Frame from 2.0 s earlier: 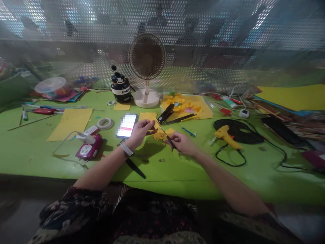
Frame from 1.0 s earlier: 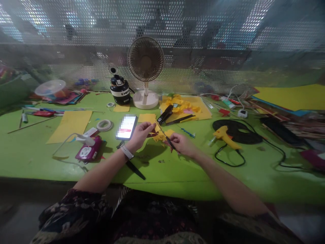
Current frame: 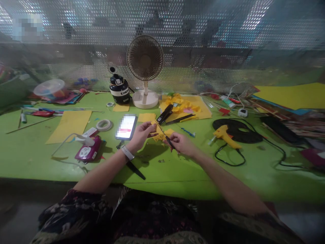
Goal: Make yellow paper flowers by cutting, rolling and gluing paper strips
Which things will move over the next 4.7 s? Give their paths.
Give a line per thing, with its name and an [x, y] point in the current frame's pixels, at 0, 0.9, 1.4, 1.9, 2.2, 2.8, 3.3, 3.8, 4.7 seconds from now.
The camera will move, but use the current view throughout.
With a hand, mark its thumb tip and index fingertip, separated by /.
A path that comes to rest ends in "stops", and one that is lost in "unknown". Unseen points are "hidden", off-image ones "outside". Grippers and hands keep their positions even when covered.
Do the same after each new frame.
black-handled scissors: [167, 138] [166, 141] [166, 141] [167, 142] [167, 141] [173, 137] [184, 130] stops
narrow yellow paper strip: [155, 127] [154, 128] [156, 129] [156, 129] [156, 129] [151, 130] [153, 128] [152, 127] [161, 133]
left hand: [157, 125]/[155, 126] [155, 126]/[155, 122] [155, 128]/[154, 120] [155, 129]/[154, 121] [155, 129]/[154, 121] [151, 125]/[151, 123] [155, 127]/[152, 123] [154, 127]/[152, 123] [162, 133]/[163, 128]
right hand: [161, 142]/[170, 142] [160, 143]/[167, 146] [160, 144]/[167, 146] [159, 143]/[166, 145] [159, 143]/[166, 146] [168, 137]/[172, 142] [184, 133]/[190, 134] [183, 131]/[187, 131] [163, 139]/[164, 138]

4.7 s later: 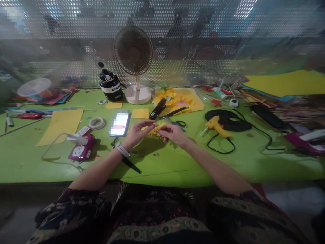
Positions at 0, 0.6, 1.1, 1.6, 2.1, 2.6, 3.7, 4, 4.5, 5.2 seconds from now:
narrow yellow paper strip: [154, 127] [151, 124] [158, 130] [158, 131] [159, 132] [159, 130] [156, 132] [156, 131] [152, 122] [146, 124]
left hand: [155, 127]/[156, 123] [150, 121]/[151, 121] [157, 128]/[158, 131] [156, 130]/[155, 130] [161, 139]/[160, 131] [157, 134]/[159, 134] [158, 130]/[157, 132] [157, 130]/[157, 132] [150, 122]/[150, 123] [145, 118]/[145, 117]
right hand: [156, 133]/[158, 132] [165, 123]/[167, 124] [158, 133]/[157, 133] [160, 136]/[157, 136] [163, 132]/[163, 134] [163, 131]/[161, 132] [181, 132]/[183, 131] [182, 131]/[182, 129] [189, 121]/[189, 121] [180, 127]/[178, 122]

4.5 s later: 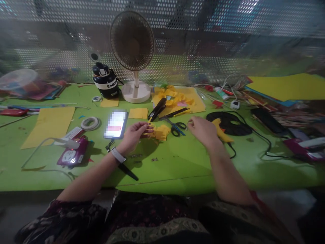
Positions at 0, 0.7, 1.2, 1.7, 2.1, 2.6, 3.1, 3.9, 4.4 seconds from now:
black-handled scissors: [176, 127] [174, 127] [175, 129] [184, 119] stops
blue quilling tool: [179, 130] [179, 130] [179, 130] [179, 130] [177, 129] [168, 124] [163, 132] [161, 134] [158, 135]
left hand: [148, 125]/[148, 126] [143, 120]/[143, 119] [144, 121]/[144, 121] [144, 122]/[145, 121] [146, 123]/[146, 121] [147, 124]/[148, 123] [151, 128]/[151, 126] [151, 128]/[151, 126] [149, 126]/[148, 128]
right hand: [190, 124]/[189, 124] [180, 130]/[178, 124] [181, 130]/[178, 125] [190, 121]/[191, 116] [179, 134]/[178, 131] [170, 127]/[166, 123] [164, 133]/[159, 131] [163, 135]/[159, 133] [159, 138]/[156, 135]

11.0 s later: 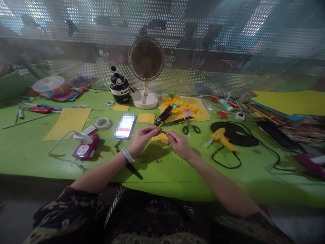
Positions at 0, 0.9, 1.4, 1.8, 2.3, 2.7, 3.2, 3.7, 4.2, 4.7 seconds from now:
blue quilling tool: [168, 134] [167, 137] [167, 138] [167, 138] [165, 139] [178, 135] [172, 137] [171, 138] [178, 134] [176, 136]
narrow yellow paper strip: [160, 126] [160, 131] [160, 132] [161, 133] [155, 125] [157, 127] [163, 141] [163, 144] [167, 138] [166, 140]
left hand: [159, 131]/[159, 130] [159, 132]/[159, 131] [159, 133]/[159, 131] [159, 132]/[159, 131] [153, 124]/[152, 124] [155, 126]/[153, 128] [161, 135]/[160, 139] [162, 136]/[162, 139] [166, 136]/[167, 139] [166, 143]/[165, 145]
right hand: [167, 135]/[162, 133] [163, 139]/[161, 139] [163, 140]/[162, 140] [163, 139]/[162, 140] [163, 141]/[163, 143] [174, 132]/[174, 134] [165, 142]/[165, 142] [163, 143]/[166, 143] [167, 134]/[169, 136] [165, 135]/[168, 138]

